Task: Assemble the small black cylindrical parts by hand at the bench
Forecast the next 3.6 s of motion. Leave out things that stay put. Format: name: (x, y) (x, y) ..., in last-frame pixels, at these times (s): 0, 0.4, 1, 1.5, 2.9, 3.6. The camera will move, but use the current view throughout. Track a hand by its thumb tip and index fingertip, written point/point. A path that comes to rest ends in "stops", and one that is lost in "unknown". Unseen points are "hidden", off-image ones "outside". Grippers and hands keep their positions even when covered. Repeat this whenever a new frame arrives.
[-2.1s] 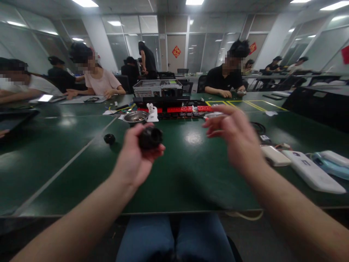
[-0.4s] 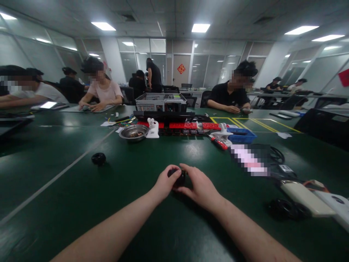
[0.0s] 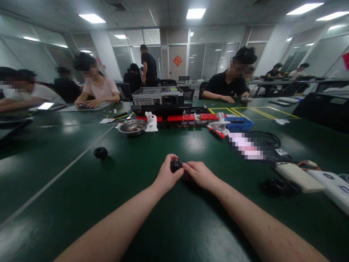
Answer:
small black cylindrical wheel: (177, 166) (177, 168) (177, 169) (176, 168) (181, 163) (181, 176)
left hand: (173, 167)/(170, 157) (168, 158)/(169, 160) (167, 159)/(169, 158) (172, 168)/(170, 157) (174, 166)/(176, 162) (177, 181)/(178, 167)
right hand: (175, 162)/(177, 172) (173, 174)/(171, 160) (171, 172)/(172, 164) (174, 162)/(176, 173) (176, 161)/(173, 154) (180, 158)/(180, 149)

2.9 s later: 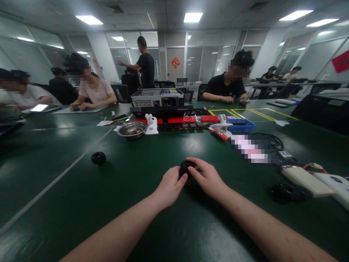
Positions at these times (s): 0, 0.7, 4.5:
small black cylindrical wheel: (187, 169) (187, 183) (37, 244)
left hand: (179, 172)/(180, 167) (183, 188)/(184, 174) unknown
right hand: (181, 167)/(177, 159) (185, 164)/(184, 153) outside/(38, 227)

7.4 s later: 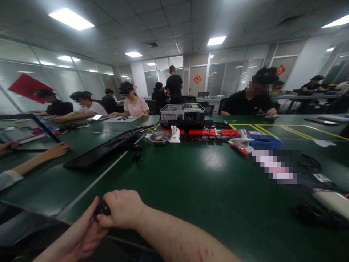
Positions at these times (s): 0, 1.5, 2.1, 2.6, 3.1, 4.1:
small black cylindrical wheel: (102, 210) (115, 198) (136, 171) (144, 154) stops
right hand: (86, 219)/(99, 201) (96, 204)/(108, 191) (124, 174)/(129, 162) (137, 157)/(140, 147) (147, 165)/(150, 157) (207, 180)/(210, 179)

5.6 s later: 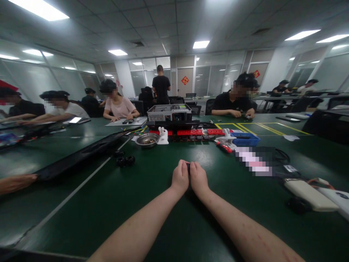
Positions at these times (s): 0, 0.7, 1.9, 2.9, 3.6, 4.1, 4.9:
left hand: (178, 160)/(182, 164) (179, 165)/(182, 162) (174, 164)/(180, 169) (173, 162)/(176, 171) (173, 160)/(178, 168) (181, 164)/(178, 161) (173, 158)/(179, 163)
right hand: (185, 160)/(183, 168) (188, 161)/(186, 169) (175, 171)/(173, 161) (177, 174)/(173, 161) (179, 169)/(178, 162) (183, 161)/(184, 156) (180, 169)/(180, 155)

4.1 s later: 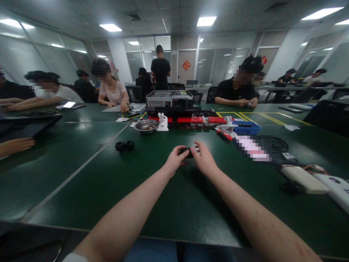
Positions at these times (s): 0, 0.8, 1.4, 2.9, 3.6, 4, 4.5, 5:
left hand: (181, 149)/(179, 146) (174, 143)/(179, 149) (178, 146)/(178, 148) (170, 143)/(177, 156) (179, 149)/(177, 146) (172, 143)/(176, 147) (183, 152)/(180, 147) (174, 145)/(178, 151)
right hand: (184, 146)/(184, 142) (180, 153)/(180, 140) (182, 150)/(181, 147) (181, 156)/(172, 149) (182, 149)/(181, 151) (180, 156)/(177, 144) (183, 146)/(181, 155) (182, 152)/(179, 143)

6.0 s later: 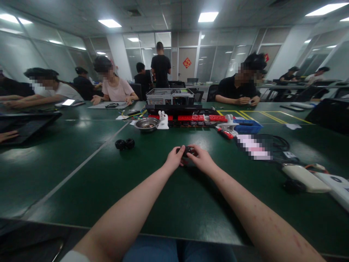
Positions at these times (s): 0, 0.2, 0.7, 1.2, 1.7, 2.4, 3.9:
left hand: (177, 145)/(177, 147) (176, 145)/(175, 146) (184, 151)/(181, 151) (180, 150)/(179, 148) (179, 150)/(178, 148) (181, 154)/(179, 145) (178, 147)/(178, 146)
right hand: (180, 152)/(180, 146) (179, 152)/(180, 143) (186, 148)/(185, 150) (186, 149)/(185, 147) (181, 154)/(184, 161) (185, 149)/(186, 158) (183, 151)/(183, 151)

